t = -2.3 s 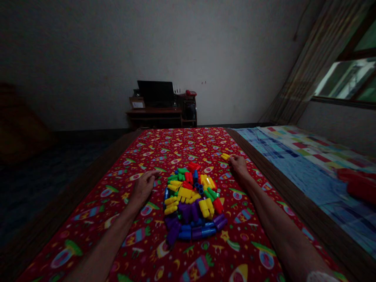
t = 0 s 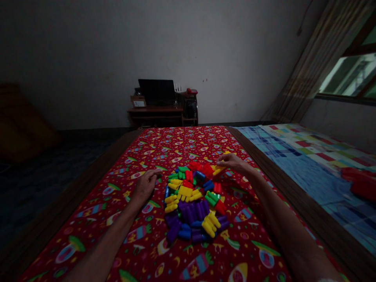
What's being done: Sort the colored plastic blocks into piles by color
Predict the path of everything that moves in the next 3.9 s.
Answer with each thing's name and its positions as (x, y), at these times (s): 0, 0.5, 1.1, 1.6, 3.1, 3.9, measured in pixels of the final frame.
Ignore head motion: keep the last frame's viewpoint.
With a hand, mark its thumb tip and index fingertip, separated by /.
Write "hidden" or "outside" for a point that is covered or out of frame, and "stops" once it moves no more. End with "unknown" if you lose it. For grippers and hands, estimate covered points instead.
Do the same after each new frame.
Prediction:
yellow plastic block: (199, 183) (193, 185) (236, 160) (243, 159) hidden hidden
yellow plastic block: (185, 193) (186, 188) (188, 183) (192, 185) (234, 157) hidden
left hand: (157, 175)/(162, 174) (195, 190)/(193, 187) (191, 186)/(188, 185) (191, 190)/(187, 175) (187, 203)/(194, 196) (166, 181)/(168, 178)

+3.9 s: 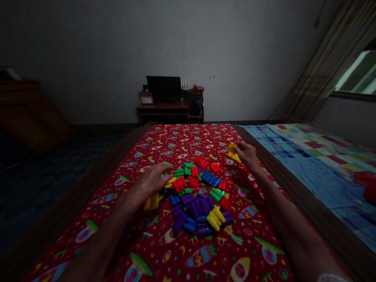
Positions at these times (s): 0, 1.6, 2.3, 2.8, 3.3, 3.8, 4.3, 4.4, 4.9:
yellow plastic block: (152, 203) hidden (214, 155) (248, 160) hidden hidden hidden hidden hidden
yellow plastic block: (216, 219) (216, 219) (216, 219) (215, 213) (200, 187) (243, 153) hidden hidden hidden
yellow plastic block: hidden hidden hidden hidden (214, 205) (214, 205) (214, 205) (214, 205) (220, 185)
right hand: (233, 148)/(231, 146) (243, 149)/(244, 147) (217, 160)/(218, 163) (250, 160)/(249, 157) (201, 186)/(192, 183) (248, 151)/(244, 150) (238, 152)/(234, 153) (223, 167)/(219, 166) (208, 200)/(199, 195)

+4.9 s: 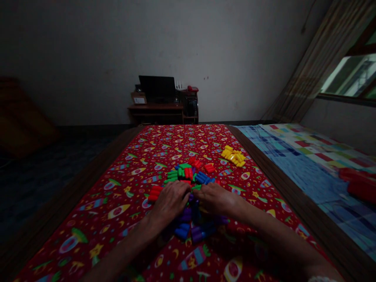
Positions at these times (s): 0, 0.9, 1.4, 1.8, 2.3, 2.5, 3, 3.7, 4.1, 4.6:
yellow plastic block: (213, 185) (220, 157) hidden hidden hidden hidden hidden hidden hidden hidden
yellow plastic block: hidden (206, 194) (206, 194) (221, 168) (234, 146) (236, 153) hidden hidden hidden hidden
left hand: (188, 192)/(190, 193) (187, 193)/(186, 195) (188, 193)/(187, 196) (187, 191)/(186, 195) (187, 191)/(185, 196) (187, 192)/(187, 197) (187, 192)/(186, 198) (186, 193)/(185, 199) (187, 193)/(186, 199) (173, 173)/(175, 173)
right hand: (202, 201)/(193, 196) (218, 164)/(216, 157) (222, 160)/(221, 158) (202, 199)/(195, 190) (236, 146)/(234, 142) (239, 149)/(238, 147) (216, 157)/(214, 153) (227, 153)/(225, 153) (228, 151)/(227, 152) (199, 159)/(194, 157)

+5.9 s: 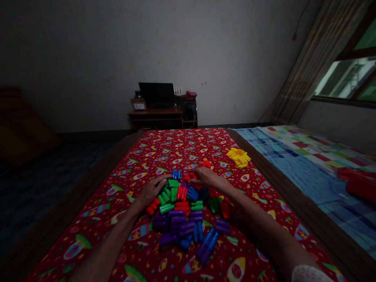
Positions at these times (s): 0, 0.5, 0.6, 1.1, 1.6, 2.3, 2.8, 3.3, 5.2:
red plastic block: (190, 176) (210, 159) (210, 159) hidden hidden hidden hidden hidden hidden
red plastic block: (197, 183) (197, 183) (197, 183) (199, 171) (211, 163) hidden hidden hidden hidden
red plastic block: (182, 207) (182, 207) (182, 207) (182, 207) (182, 207) (182, 207) (182, 206) (208, 157) hidden
right hand: (190, 179)/(191, 173) (208, 161)/(208, 155) (209, 160)/(208, 156) (200, 176)/(197, 169) (179, 199)/(175, 192) (185, 194)/(184, 194) (186, 205)/(186, 203) (205, 159)/(204, 153) (211, 152)/(208, 153)

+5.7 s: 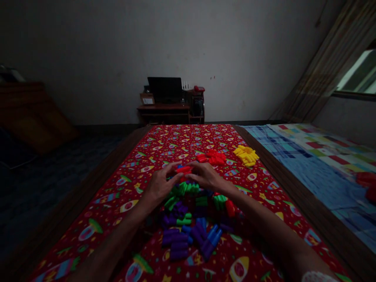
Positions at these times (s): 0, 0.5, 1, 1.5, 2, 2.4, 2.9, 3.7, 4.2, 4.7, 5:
red plastic block: (184, 170) (215, 156) hidden hidden hidden hidden hidden hidden hidden hidden hidden
red plastic block: (211, 180) (205, 170) (198, 161) (221, 158) hidden hidden hidden hidden hidden hidden hidden
red plastic block: (230, 208) (230, 208) (230, 208) (240, 206) (212, 172) (215, 158) hidden hidden hidden hidden hidden
left hand: (183, 173)/(181, 164) (217, 195)/(226, 193) (202, 167)/(200, 158) (239, 226)/(246, 215) (215, 179)/(213, 172) (196, 161)/(197, 153) (195, 153)/(194, 150) (212, 146)/(214, 144) (205, 144)/(206, 140) (189, 152)/(191, 145) (165, 168)/(167, 157)
right hand: (186, 176)/(183, 168) (218, 154)/(216, 149) (202, 166)/(201, 169) (222, 149)/(218, 147) (214, 157)/(213, 164) (215, 153)/(214, 155) (222, 148)/(220, 146) (223, 147)/(221, 143) (238, 162)/(246, 149) (237, 159)/(243, 146) (248, 146)/(248, 144)

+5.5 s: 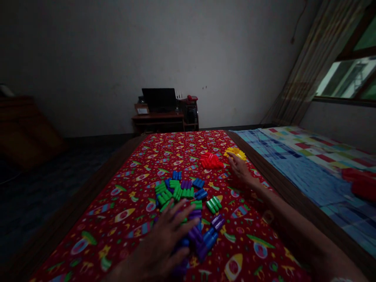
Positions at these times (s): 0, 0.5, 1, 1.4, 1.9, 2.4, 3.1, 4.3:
purple plastic block: hidden hidden (177, 210) (174, 208) (240, 172) (245, 178) stops
purple plastic block: hidden hidden (159, 213) (159, 213) (157, 209) (167, 202) (243, 171) hidden
left hand: (183, 242)/(196, 220) (190, 226)/(199, 215) (157, 194)/(162, 184) (151, 194)/(157, 185) (163, 213)/(165, 205) (168, 202)/(169, 195) (169, 198)/(171, 193) (170, 201)/(170, 191)
right hand: (229, 158)/(225, 155) (205, 202)/(200, 188) (197, 207)/(195, 199) (177, 217)/(175, 208) (240, 168)/(240, 173) (208, 181)/(204, 178) (242, 169)/(241, 169) (254, 165)/(252, 166)

